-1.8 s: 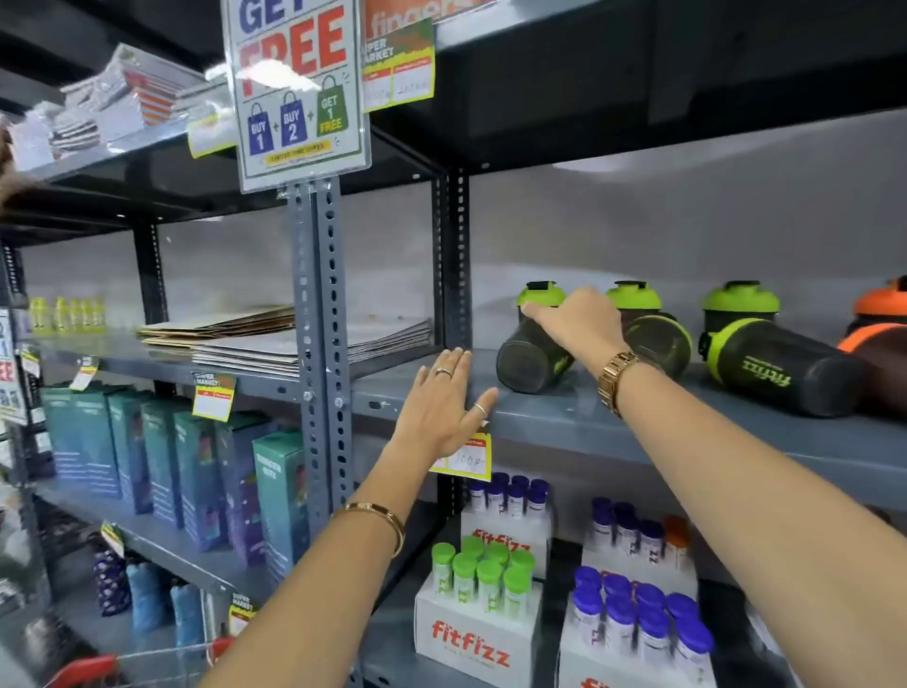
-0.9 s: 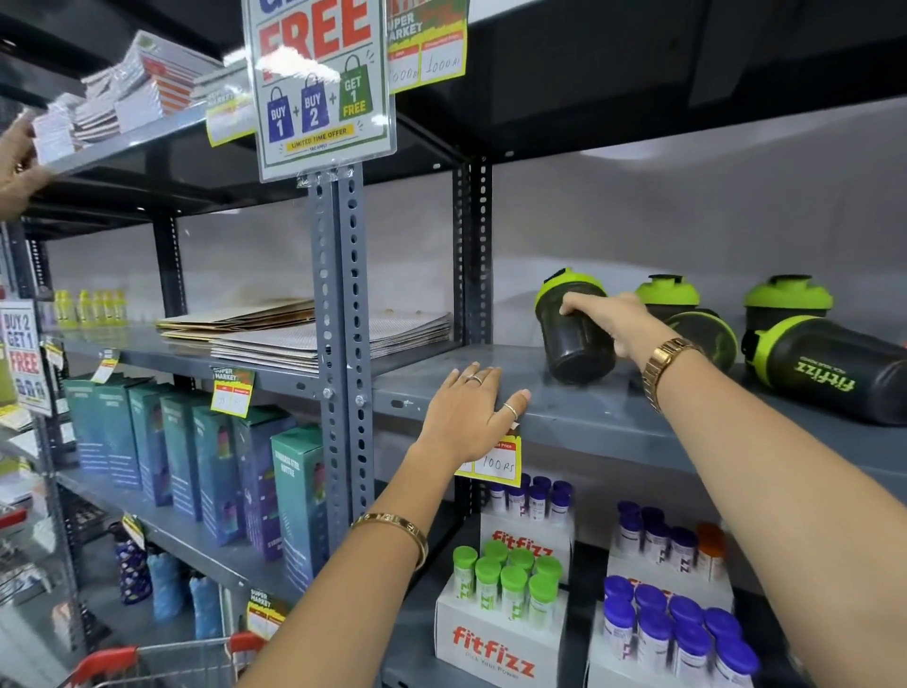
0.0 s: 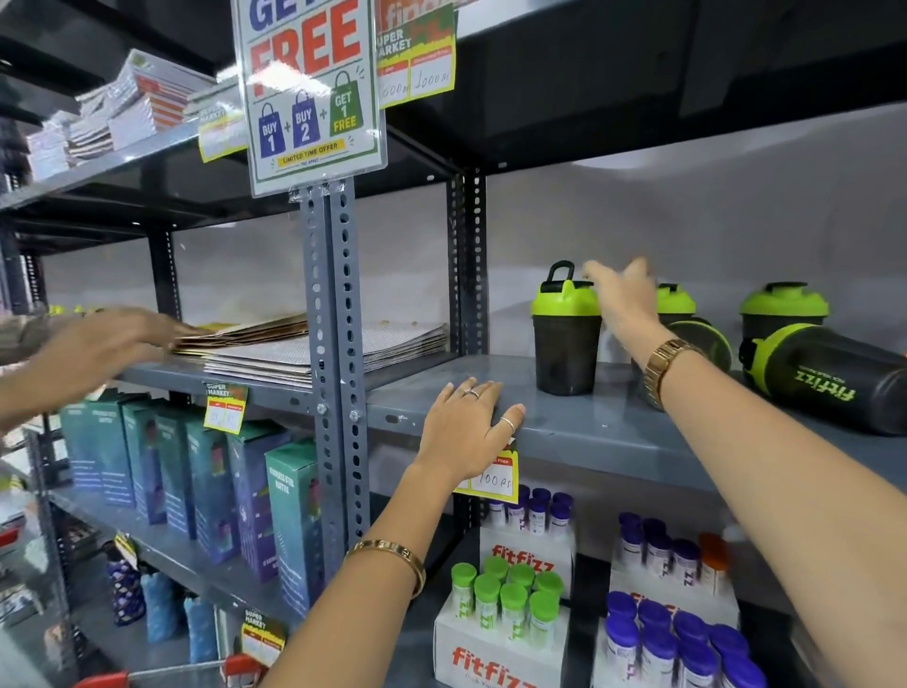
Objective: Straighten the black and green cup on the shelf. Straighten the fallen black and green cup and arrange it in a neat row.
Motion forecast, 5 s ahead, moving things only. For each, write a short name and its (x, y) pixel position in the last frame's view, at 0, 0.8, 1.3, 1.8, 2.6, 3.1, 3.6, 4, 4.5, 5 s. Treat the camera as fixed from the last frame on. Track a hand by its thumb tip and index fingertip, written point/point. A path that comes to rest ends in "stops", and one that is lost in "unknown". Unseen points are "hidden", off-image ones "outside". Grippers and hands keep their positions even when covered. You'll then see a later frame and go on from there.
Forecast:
black shaker cup with green lid: (699, 346) (699, 346) (699, 346) (699, 346) (699, 346) (699, 382) (740, 310) (723, 343) (726, 351) (735, 350)
left hand: (516, 404)/(498, 381) (518, 403)/(501, 379) (517, 404)/(500, 379) (515, 402)/(502, 380) (532, 402)/(524, 401) (603, 415)/(587, 419) (599, 414)/(584, 419) (601, 413)/(585, 408) (631, 414)/(607, 426) (641, 417)/(611, 402)
right hand: (584, 266)/(625, 263) (560, 298)/(579, 289) (612, 284)/(569, 287) (609, 259)/(571, 255) (595, 240)/(633, 238) (645, 341)/(690, 340) (688, 297)/(723, 305) (672, 363)/(712, 349) (684, 277)/(761, 254) (677, 308)/(732, 291)

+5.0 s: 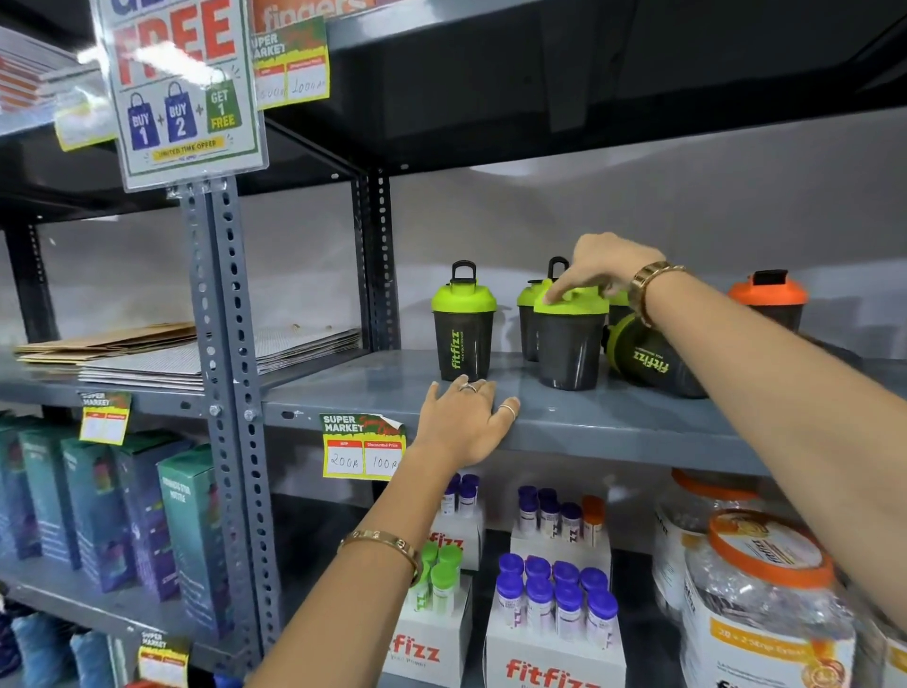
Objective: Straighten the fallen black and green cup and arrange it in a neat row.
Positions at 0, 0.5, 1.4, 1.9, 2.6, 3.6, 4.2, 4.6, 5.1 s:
black shaker cup with green lid: (653, 356) (653, 356) (653, 356) (653, 356) (698, 354) (723, 340) (709, 342) (702, 340) (697, 340)
left hand: (510, 398)/(492, 387) (509, 399)/(494, 390) (507, 397)/(495, 387) (507, 397)/(499, 399) (569, 403)/(556, 407) (586, 402)/(571, 397) (604, 397)/(583, 400) stops
right hand: (540, 303)/(581, 287) (590, 296)/(564, 291) (560, 305)/(559, 285) (587, 310)/(580, 287) (645, 359)/(677, 335) (650, 304)/(739, 254) (646, 290)/(697, 274) (685, 300)/(693, 291) (699, 292)/(670, 274)

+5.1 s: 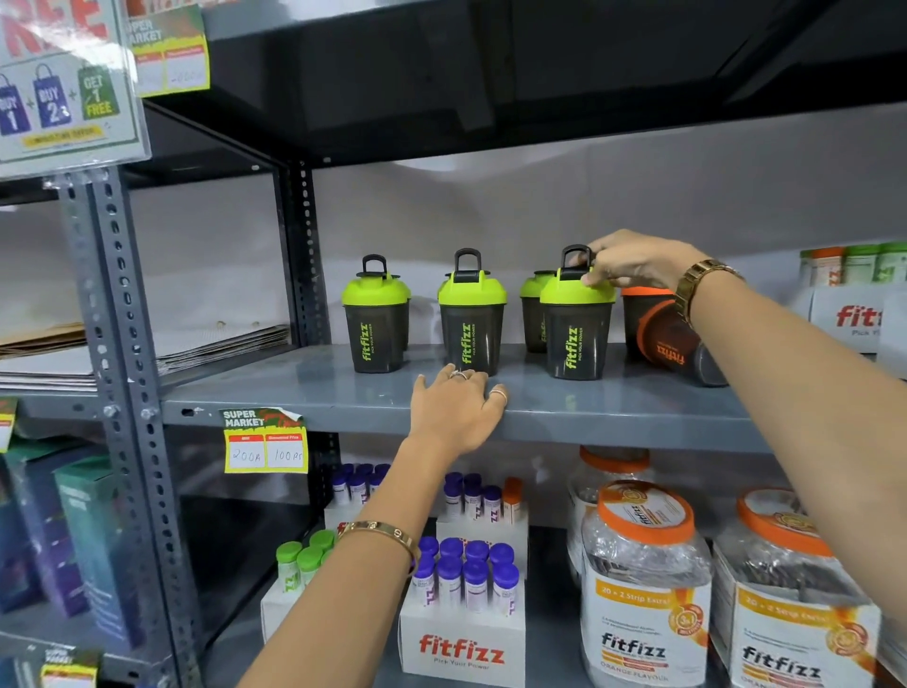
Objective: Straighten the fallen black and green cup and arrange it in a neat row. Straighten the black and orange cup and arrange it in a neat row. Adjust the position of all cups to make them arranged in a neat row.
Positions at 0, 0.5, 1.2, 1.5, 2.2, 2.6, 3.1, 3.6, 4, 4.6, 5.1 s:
black shaker cup with orange lid: (677, 342) (698, 341) (703, 332) (682, 313) (693, 325) (686, 324) stops
left hand: (494, 383)/(485, 380) (544, 385)/(525, 390) (600, 388)/(581, 398) (600, 388)/(582, 394) (602, 390)/(580, 398) (598, 388)/(579, 397) (599, 390)/(581, 395) (594, 386)/(568, 387) (585, 369)/(539, 353) (602, 367)/(552, 342) (602, 359)/(556, 339)
right hand: (584, 282)/(561, 266) (642, 302)/(656, 290) (679, 325)/(704, 316) (672, 328)/(690, 310) (680, 236)/(736, 213) (676, 272)/(690, 256) (692, 280)/(692, 250) (711, 262)/(720, 232) (668, 320)/(754, 291) (655, 349)/(698, 335) (658, 350)/(699, 334)

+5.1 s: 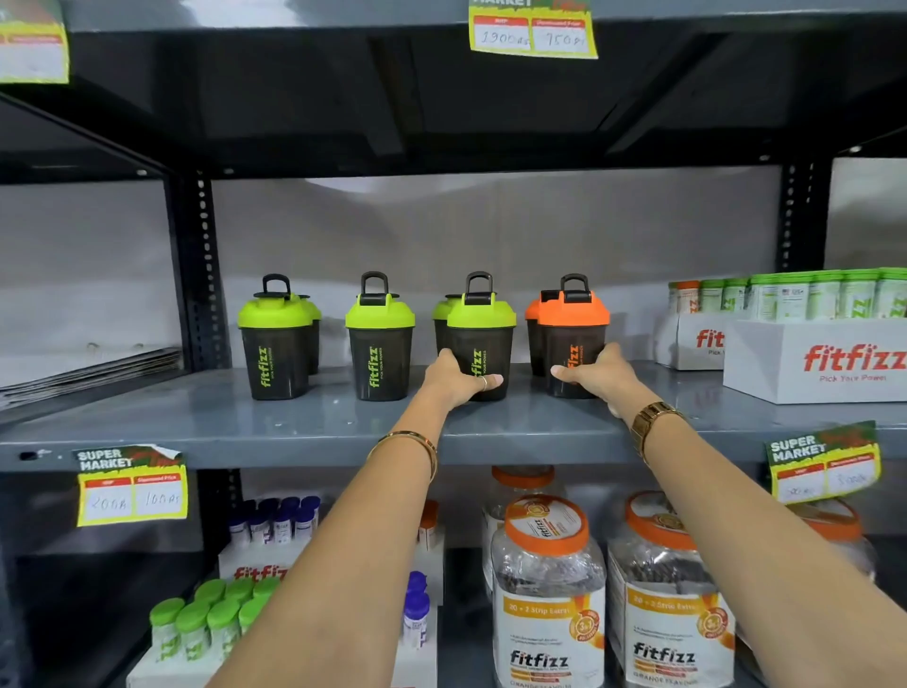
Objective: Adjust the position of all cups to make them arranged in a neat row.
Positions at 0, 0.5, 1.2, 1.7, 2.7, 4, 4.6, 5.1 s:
black shaker cup with green lid: (275, 346) (275, 346) (275, 346) (275, 346) (274, 341) (256, 341) (239, 343) (239, 343)
black shaker cup with green lid: (380, 348) (380, 348) (380, 348) (380, 348) (374, 344) (344, 344) stops
black shaker cup with green lid: (480, 346) (467, 344) (466, 347) (465, 344) stops
black shaker cup with orange lid: (574, 345) (558, 342) (555, 345) (567, 343) stops
left hand: (503, 379)/(463, 360) (488, 379)/(446, 362) (469, 388)/(432, 376) (364, 365)/(345, 347) (308, 373)/(257, 355) (275, 369)/(227, 359) (297, 341)/(274, 316) (331, 359)/(304, 316)
right hand: (552, 371)/(587, 355) (533, 368)/(571, 354) (538, 366)/(609, 317) (490, 329)/(513, 306) (352, 355)/(415, 326) (323, 356)/(382, 334) (418, 324)/(460, 306) (429, 371)/(495, 330)

